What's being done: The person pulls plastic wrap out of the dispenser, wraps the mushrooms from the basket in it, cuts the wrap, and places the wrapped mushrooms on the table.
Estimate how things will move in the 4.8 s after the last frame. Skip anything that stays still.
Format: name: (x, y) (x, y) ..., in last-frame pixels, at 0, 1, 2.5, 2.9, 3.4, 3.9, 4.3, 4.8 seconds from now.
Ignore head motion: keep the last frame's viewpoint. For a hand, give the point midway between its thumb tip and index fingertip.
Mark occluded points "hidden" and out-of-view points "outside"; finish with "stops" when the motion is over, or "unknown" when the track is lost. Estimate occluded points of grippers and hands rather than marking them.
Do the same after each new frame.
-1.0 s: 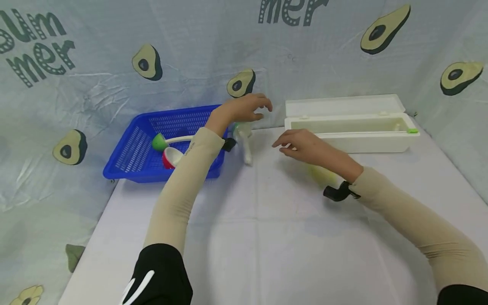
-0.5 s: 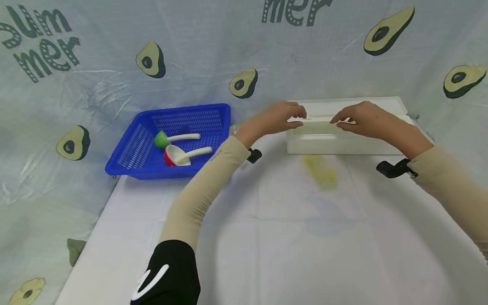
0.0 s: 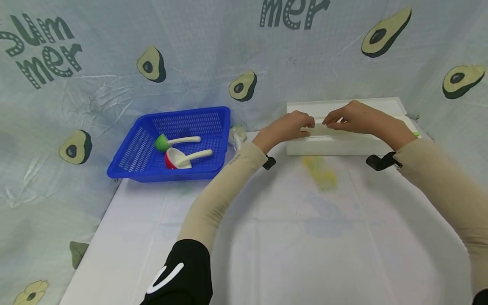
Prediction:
clear plastic wrap sheet: (320, 128) (324, 130) (350, 131) (350, 129) (349, 125) (351, 119) (353, 115) (354, 110)
left hand: (308, 133) (307, 127) (305, 127) (306, 126) (304, 119) (299, 107) (302, 100) (304, 91)
right hand: (323, 127) (334, 135) (394, 130) (391, 126) (391, 119) (404, 103) (413, 98) (418, 88)

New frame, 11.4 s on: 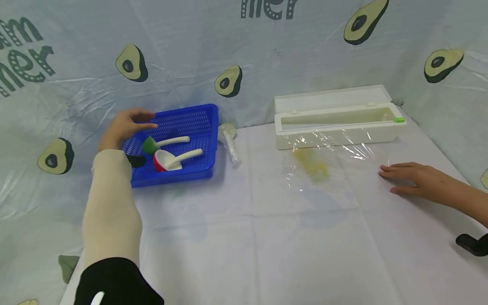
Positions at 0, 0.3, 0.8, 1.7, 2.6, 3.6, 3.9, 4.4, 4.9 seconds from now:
green-capped toy mushroom with white stem: (162, 143) (162, 143) (162, 143) (166, 137) (174, 110) (264, 141) (299, 145) (334, 157) (334, 158)
left hand: (153, 119) (152, 124) (147, 142) (152, 137) (166, 111) (255, 139) (289, 142) (324, 151) (325, 152)

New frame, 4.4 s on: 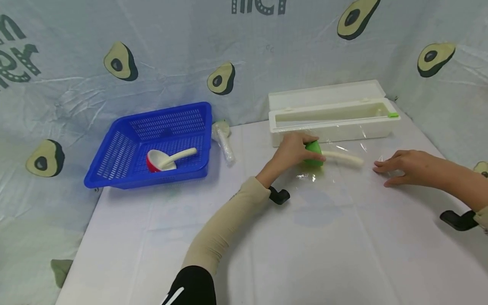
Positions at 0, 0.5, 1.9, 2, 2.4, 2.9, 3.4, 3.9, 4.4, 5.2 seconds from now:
clear plastic wrap sheet: (331, 156) (331, 156) (334, 157) (334, 157) (335, 155) (335, 149) (336, 146) (335, 137) (333, 140) (333, 141)
left hand: (319, 148) (320, 149) (288, 180) (287, 179) (291, 165) (297, 154) (300, 150) (300, 127) (305, 132) (310, 143)
right hand: (377, 179) (377, 179) (378, 183) (377, 182) (376, 182) (365, 183) (373, 170) (372, 138) (356, 144) (348, 156)

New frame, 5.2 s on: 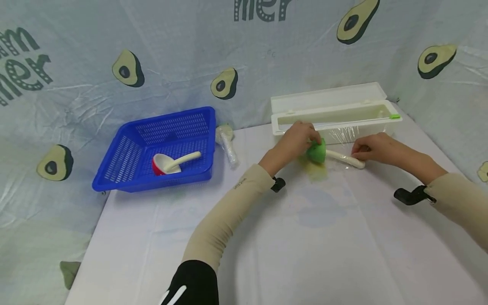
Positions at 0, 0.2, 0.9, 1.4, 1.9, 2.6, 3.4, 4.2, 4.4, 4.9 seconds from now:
green-capped toy mushroom with white stem: (330, 154) (332, 154) (331, 151) (330, 152) (335, 153) (331, 154) (331, 153) (337, 154) (340, 145) (339, 108)
clear plastic wrap sheet: (335, 142) (336, 142) (336, 141) (335, 140) (337, 141) (336, 141) (336, 142) (338, 142) (341, 137) (341, 110)
left hand: (313, 145) (311, 147) (313, 147) (306, 149) (312, 145) (309, 146) (311, 146) (320, 150) (321, 145) (323, 112)
right hand: (351, 158) (350, 158) (354, 157) (353, 158) (351, 161) (352, 162) (351, 162) (355, 157) (361, 146) (369, 107)

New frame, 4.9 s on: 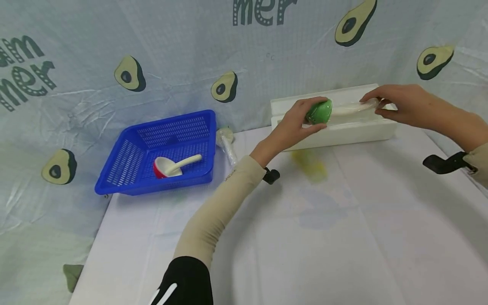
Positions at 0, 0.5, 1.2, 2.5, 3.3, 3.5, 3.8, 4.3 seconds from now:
left hand: (322, 115) (318, 117) (317, 119) (297, 110) (305, 109) (311, 112) (313, 107) (315, 114)
right hand: (367, 110) (371, 108) (357, 113) (356, 113) (354, 110) (352, 109) (355, 104) (353, 104)

